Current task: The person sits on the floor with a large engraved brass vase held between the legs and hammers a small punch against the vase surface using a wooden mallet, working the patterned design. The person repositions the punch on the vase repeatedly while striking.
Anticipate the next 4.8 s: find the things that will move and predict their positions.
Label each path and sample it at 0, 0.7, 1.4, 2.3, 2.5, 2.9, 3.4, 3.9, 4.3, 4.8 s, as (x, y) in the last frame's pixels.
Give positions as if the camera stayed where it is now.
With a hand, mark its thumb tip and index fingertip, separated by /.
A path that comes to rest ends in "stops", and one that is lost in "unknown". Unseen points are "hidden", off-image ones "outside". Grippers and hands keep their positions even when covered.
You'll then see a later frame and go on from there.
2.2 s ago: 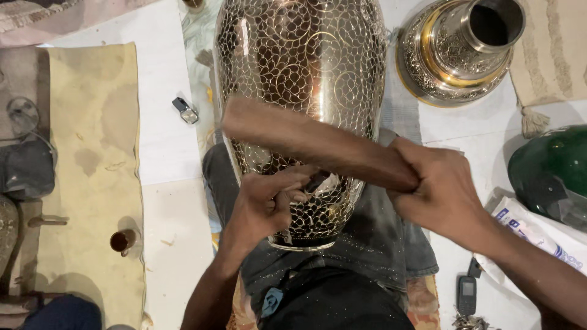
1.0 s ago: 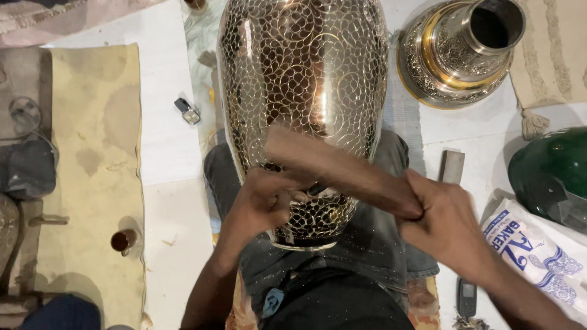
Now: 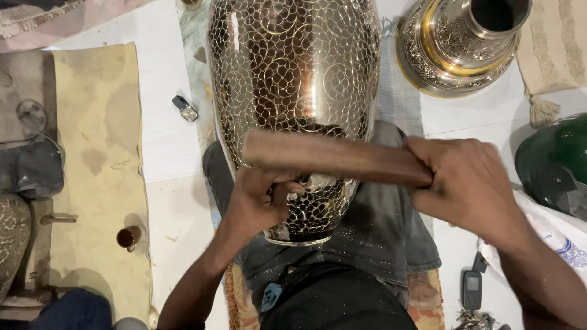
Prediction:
wooden mallet stick: (338, 159) (321, 140) (315, 126) (311, 134) (317, 132) (322, 139) (319, 134) (313, 133) (410, 69) (335, 114)
small dark metal punch: (303, 180) (306, 171) (304, 164) (305, 167) (307, 165) (307, 168) (309, 166) (309, 167) (310, 164) (309, 161)
left hand: (286, 178)/(303, 164) (279, 192)/(299, 152) (278, 178)/(300, 148) (277, 176)/(300, 155) (275, 187)/(299, 154) (276, 179)/(304, 158) (276, 191)/(303, 160) (277, 191)/(304, 154) (278, 180)/(304, 152) (275, 179)/(302, 150)
right hand: (407, 187)/(413, 172) (387, 187)/(384, 168) (391, 167)/(388, 147) (389, 180)/(387, 157) (387, 177)/(388, 157) (392, 181)/(388, 159) (387, 177)/(385, 161) (381, 176)/(382, 153) (372, 165)/(380, 155) (372, 170)/(373, 155)

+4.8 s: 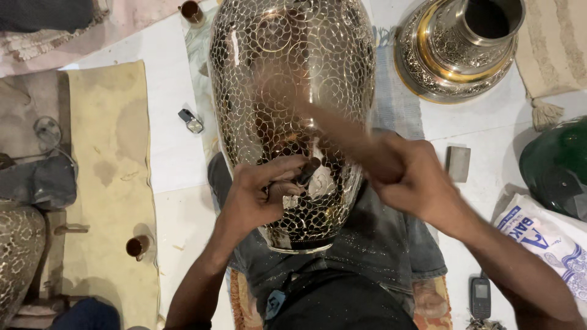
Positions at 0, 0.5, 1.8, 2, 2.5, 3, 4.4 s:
wooden mallet stick: (330, 126) (379, 121) (314, 114) (311, 122) (360, 106) (344, 91) (294, 104)
small dark metal punch: (307, 171) (298, 161) (303, 168) (303, 168) (290, 158) (298, 158) (294, 152)
left hand: (275, 189)/(301, 161) (280, 176)/(301, 148) (270, 184)/(295, 158) (273, 186)/(299, 163) (274, 166)/(294, 142) (275, 182)/(300, 144) (269, 170)/(295, 139)
right hand: (367, 179)/(368, 164) (358, 187)/(367, 184) (377, 177)/(372, 155) (385, 175)/(380, 154) (360, 175)/(371, 165) (369, 162)/(375, 146) (380, 151)/(377, 133)

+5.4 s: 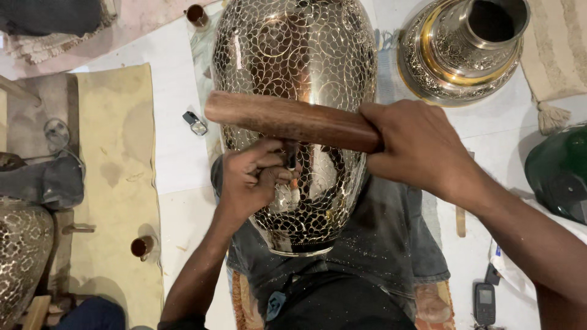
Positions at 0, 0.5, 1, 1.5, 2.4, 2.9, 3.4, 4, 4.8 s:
wooden mallet stick: (293, 121) (305, 97) (302, 39) (241, 50) (302, 23) (243, 52) (257, 39) (277, 58) (302, 113)
small dark metal punch: (291, 156) (280, 146) (281, 147) (281, 147) (283, 144) (284, 144) (286, 143) (292, 141) (299, 148)
left hand: (273, 164)/(286, 139) (275, 162)/(276, 128) (274, 162)/(277, 132) (277, 160)/(280, 131) (278, 155)/(281, 127) (277, 156)/(278, 128) (277, 155)/(283, 128) (272, 160)/(282, 127) (274, 173)/(300, 132)
right hand: (377, 156)/(372, 137) (346, 160)/(355, 134) (344, 124)/(344, 115) (345, 132)/(345, 112) (331, 106)/(335, 92) (348, 123)/(348, 105) (344, 129)/(344, 113) (361, 137)/(356, 126) (368, 155)/(369, 141)

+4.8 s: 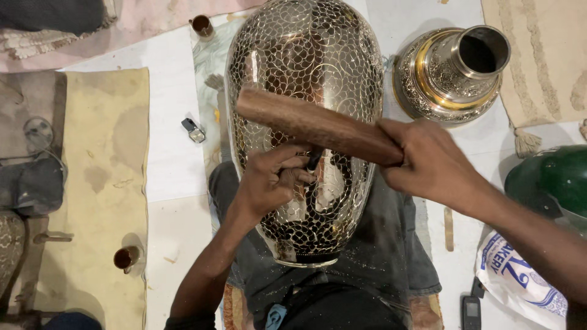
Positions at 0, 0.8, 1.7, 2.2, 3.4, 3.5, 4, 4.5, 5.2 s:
wooden mallet stick: (320, 126) (342, 127) (388, 100) (348, 141) (276, 62) (307, 79) (309, 81) (293, 121) (415, 209)
small dark metal punch: (314, 159) (321, 159) (323, 164) (322, 167) (299, 154) (300, 154) (301, 154) (303, 158) (257, 181)
left hand: (288, 183)/(315, 144) (295, 185)/(319, 152) (289, 181)/(323, 152) (287, 180)/(323, 149) (281, 162)/(299, 137) (290, 161)/(301, 139) (286, 161)/(301, 140) (278, 169)/(303, 145) (278, 200)/(264, 171)
right hand: (384, 169)/(383, 155) (392, 173)/(395, 161) (390, 177)/(393, 166) (395, 189)/(397, 173) (356, 137)/(351, 123) (351, 136)/(348, 122) (352, 145)/(354, 129) (366, 165)/(357, 145) (386, 234)/(390, 227)

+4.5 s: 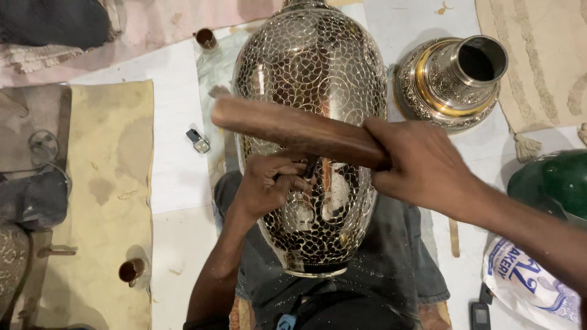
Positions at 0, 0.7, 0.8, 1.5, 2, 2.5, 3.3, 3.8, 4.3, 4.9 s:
wooden mallet stick: (301, 132) (421, 215) (413, 226) (375, 218) (378, 214) (375, 196) (358, 213) (374, 196) (453, 181) (373, 198)
small dark metal punch: (310, 168) (266, 193) (294, 195) (342, 221) (353, 222) (356, 228) (354, 234) (366, 225) stops
left hand: (285, 179)/(311, 155) (288, 211)/(273, 182) (310, 217)/(294, 185) (338, 225)/(346, 204) (340, 227)/(354, 203) (339, 229)/(356, 217) (337, 243)/(352, 212) (341, 231)/(365, 207) (339, 236)/(363, 208) (342, 238)/(368, 206)
right hand: (375, 174)/(366, 154) (393, 241)/(397, 234) (390, 257)/(396, 246) (386, 264)/(399, 259) (408, 263)/(414, 247) (433, 254)/(429, 219) (448, 262)/(443, 243) (434, 251)/(427, 226) (430, 240)/(435, 235) (429, 240)/(439, 229)

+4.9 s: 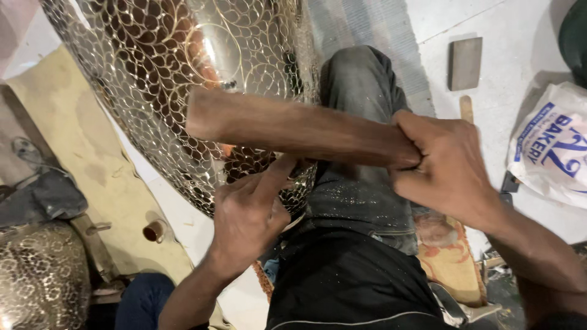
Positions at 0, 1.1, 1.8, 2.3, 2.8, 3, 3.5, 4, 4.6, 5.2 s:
wooden mallet stick: (303, 129) (333, 78) (324, 69) (308, 101) (291, 136) (291, 141) (297, 138) (296, 130) (297, 133) (288, 105)
left hand: (270, 191)/(287, 148) (269, 193)/(281, 152) (270, 193)/(277, 152) (268, 192)/(277, 156) (270, 195)/(282, 152) (270, 192)/(283, 156) (270, 193)/(284, 154) (268, 195)/(282, 154) (270, 192)/(283, 156) (267, 189)/(277, 157)
right hand: (387, 164)/(396, 149) (382, 154)/(387, 139) (377, 159)/(377, 137) (372, 156)/(372, 140) (392, 159)/(390, 142) (384, 162)/(379, 142) (395, 162)/(390, 139) (399, 159)/(393, 141) (383, 155)/(378, 130) (393, 151)/(390, 140)

